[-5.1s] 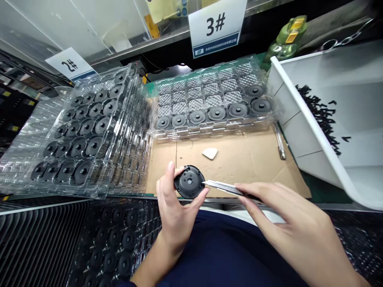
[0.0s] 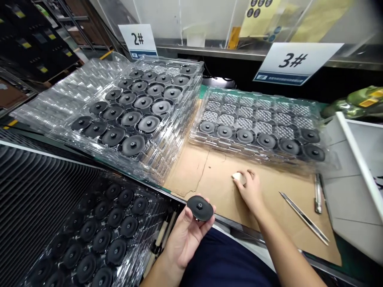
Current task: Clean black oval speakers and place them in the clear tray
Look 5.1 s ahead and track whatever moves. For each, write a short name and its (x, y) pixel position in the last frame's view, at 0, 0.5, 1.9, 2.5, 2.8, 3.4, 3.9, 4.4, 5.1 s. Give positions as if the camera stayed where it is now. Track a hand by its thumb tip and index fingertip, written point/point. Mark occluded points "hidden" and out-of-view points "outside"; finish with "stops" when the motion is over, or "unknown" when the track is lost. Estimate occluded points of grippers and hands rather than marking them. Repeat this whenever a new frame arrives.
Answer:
black oval speaker: (200, 208) (221, 204) (231, 199) (267, 219) (273, 231) (253, 213) (241, 203) (251, 211) (263, 219)
white wedge sponge: (238, 177) (263, 199) (256, 214) (269, 218) (262, 213) (254, 208) (251, 206) (270, 195) (305, 241)
left hand: (188, 207)/(198, 199) (219, 210)/(220, 191) (231, 196)/(226, 182) (295, 250)/(273, 201) (298, 245)/(277, 206) unknown
right hand: (235, 177)/(237, 172) (264, 205)/(258, 190) (261, 212)/(254, 206) (306, 242)/(293, 222) (325, 250)/(300, 227) (304, 224)/(273, 203) (250, 213)/(249, 200) (288, 204)/(274, 189) (346, 264)/(303, 244)

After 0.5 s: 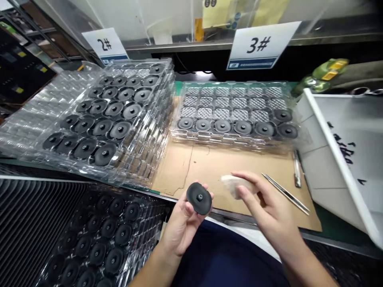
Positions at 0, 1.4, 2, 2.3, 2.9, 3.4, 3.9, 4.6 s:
black oval speaker: (199, 198) (211, 191) (239, 206) (246, 215) (228, 201) (218, 193) (227, 200) (238, 206)
white wedge sponge: (235, 186) (241, 201) (234, 205) (235, 200) (237, 195) (238, 194) (237, 182) (265, 221)
left hand: (190, 204)/(197, 185) (203, 188)/(204, 175) (243, 229)/(236, 186) (248, 223)/(241, 190) unknown
right hand: (235, 191)/(228, 178) (243, 198)/(238, 193) (256, 220)/(242, 203) (270, 224)/(250, 207) (252, 203)/(228, 189) (236, 200)/(234, 188) (246, 187)/(235, 175) (274, 233)/(244, 222)

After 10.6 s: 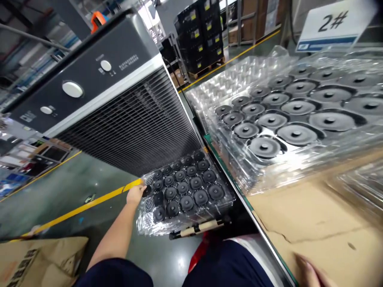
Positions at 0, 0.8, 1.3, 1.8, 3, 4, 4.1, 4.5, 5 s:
black oval speaker: (145, 191) (148, 210) (151, 230) hidden hidden hidden hidden hidden hidden
black oval speaker: (298, 107) (298, 107) (298, 107) (273, 100) outside outside outside outside outside

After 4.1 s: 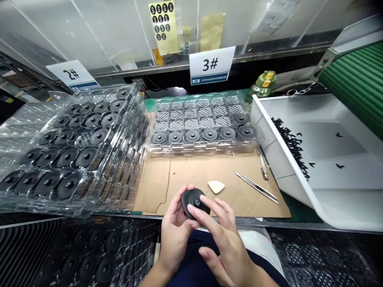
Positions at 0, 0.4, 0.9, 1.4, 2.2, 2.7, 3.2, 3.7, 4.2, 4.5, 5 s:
black oval speaker: (196, 203) (195, 213) (195, 213) (189, 200) (214, 247) (205, 222) (205, 224) (201, 220) (200, 224) (204, 228) (197, 216)
left hand: (196, 220)/(184, 189) (187, 226)/(187, 192) (179, 207)/(194, 194) (178, 199)/(183, 186) (203, 227)/(225, 223) (198, 225)/(210, 201) (195, 222)/(211, 203) (191, 221)/(205, 200) (191, 224)/(205, 202) (194, 229)/(211, 208) (183, 204)/(207, 202)
right hand: (204, 254)/(198, 214) (217, 240)/(207, 212) (225, 198)/(222, 194) (239, 231)/(235, 212) (236, 281)/(206, 227) (238, 220)/(234, 194) (227, 243)/(213, 209) (235, 213)/(225, 208) (231, 246)/(216, 201) (231, 247)/(215, 198) (229, 197)/(229, 206)

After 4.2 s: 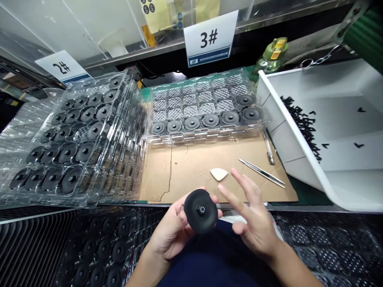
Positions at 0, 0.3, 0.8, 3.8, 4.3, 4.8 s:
black oval speaker: (200, 211) (204, 215) (195, 204) (27, 125) (41, 128) (63, 132)
black oval speaker: (63, 135) (63, 135) (63, 135) hidden (194, 193) (223, 214)
left hand: (188, 213)/(204, 191) (191, 218)/(210, 196) (181, 193)/(206, 190) (39, 123)/(36, 121) (198, 198)/(184, 176) (209, 207)/(226, 196)
right hand: (231, 232)/(215, 189) (231, 234)/(214, 186) (231, 184)/(232, 193) unknown

